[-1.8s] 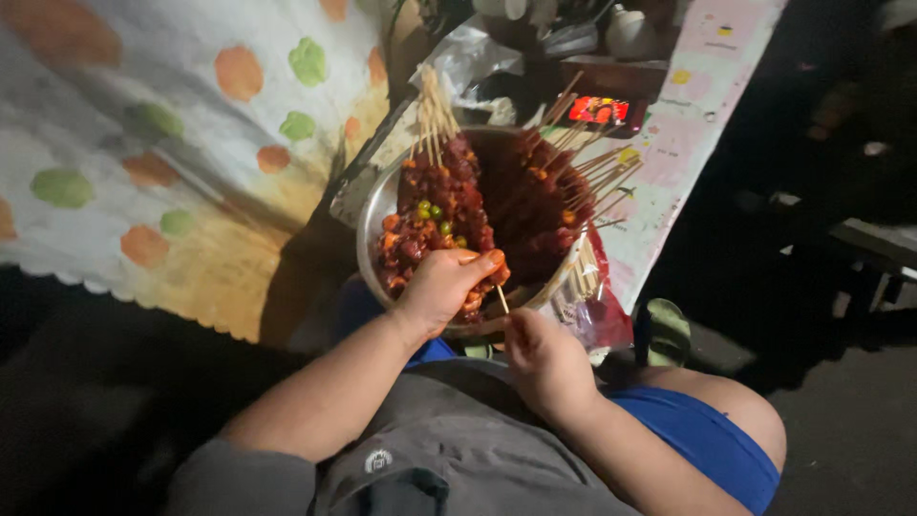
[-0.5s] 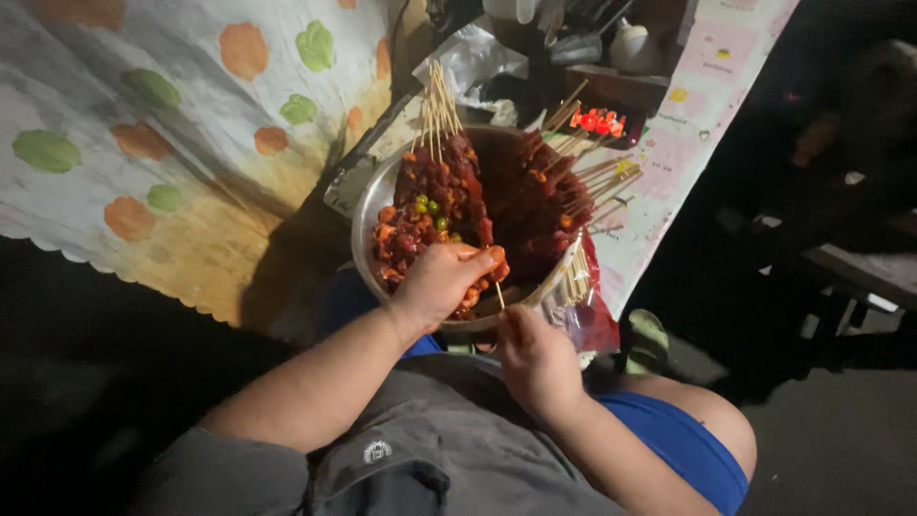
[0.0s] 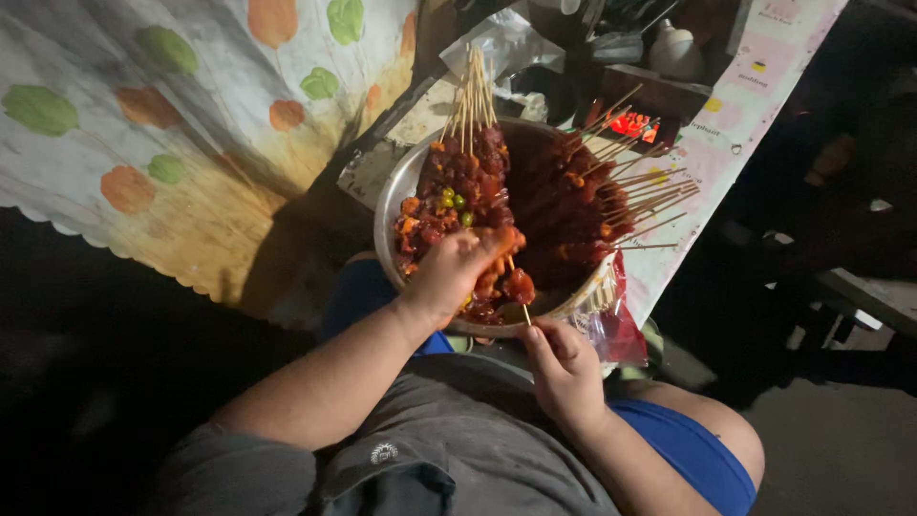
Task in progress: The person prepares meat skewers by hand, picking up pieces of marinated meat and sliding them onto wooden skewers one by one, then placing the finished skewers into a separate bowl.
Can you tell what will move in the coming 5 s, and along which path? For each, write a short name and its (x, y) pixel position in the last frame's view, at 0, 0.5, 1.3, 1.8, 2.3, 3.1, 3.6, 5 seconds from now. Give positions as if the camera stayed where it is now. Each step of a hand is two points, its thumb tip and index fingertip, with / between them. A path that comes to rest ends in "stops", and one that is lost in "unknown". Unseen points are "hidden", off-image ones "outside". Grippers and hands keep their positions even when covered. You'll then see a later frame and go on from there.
wooden skewer with marinated meat: (519, 287) (509, 292) (499, 293) (499, 292) (509, 285) (488, 286) (495, 281) (495, 281)
left hand: (503, 238)/(518, 255) (501, 241)/(511, 262) (468, 210)/(485, 231) (470, 219)/(487, 233) (485, 235)/(484, 257) (469, 212)/(481, 230) (456, 199)/(477, 214) (485, 206)/(493, 221)
right hand: (528, 333)/(522, 331) (516, 338)/(516, 335) (514, 357)/(516, 356) (523, 356)/(517, 358) (530, 356)/(524, 355) (517, 362)/(513, 364) (516, 359)/(513, 355) (520, 343)/(514, 353)

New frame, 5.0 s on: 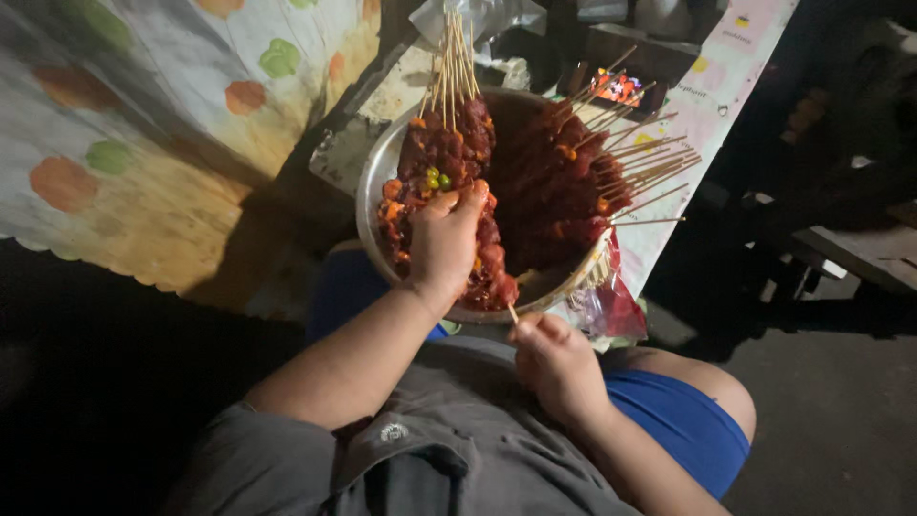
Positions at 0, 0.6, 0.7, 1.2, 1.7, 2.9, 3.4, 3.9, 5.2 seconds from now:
wooden skewer with marinated meat: (494, 261) (534, 243) (543, 248) (517, 265) (513, 268) (512, 271) (514, 269) (522, 262) (598, 229)
left hand: (484, 182)/(492, 199) (481, 217)/(494, 195) (479, 217)/(491, 195) (455, 191)/(467, 183) (462, 198)/(475, 192) (475, 213)/(482, 215) (480, 217)/(487, 208) (518, 249)/(523, 235) (483, 226)/(484, 201)
right hand: (524, 324)/(518, 334) (560, 326)/(554, 320) (567, 328)/(562, 322) (554, 345)/(552, 338) (552, 347)/(550, 337) (550, 347)/(543, 340) (554, 347)/(548, 341) (558, 335)/(553, 332) (668, 226)/(673, 211)

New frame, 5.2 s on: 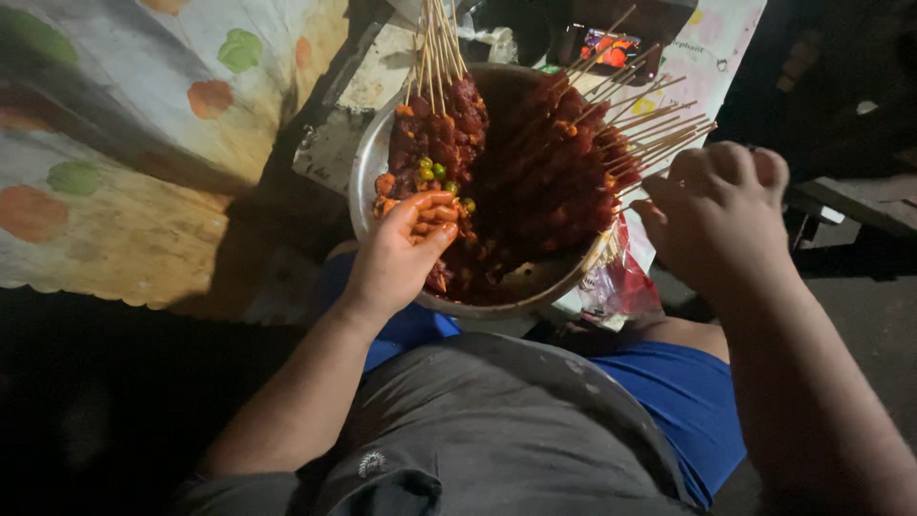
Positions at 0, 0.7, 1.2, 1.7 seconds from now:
red and clear plastic pack of skewers: (619, 278) (619, 278) (600, 295) (622, 292)
left hand: (451, 228)/(451, 199) (461, 229)/(461, 206) (462, 231)/(464, 210) (467, 239)/(467, 219)
right hand: (649, 214)/(654, 196) (622, 255)/(625, 252) (602, 245)/(618, 209) (607, 263)/(624, 276)

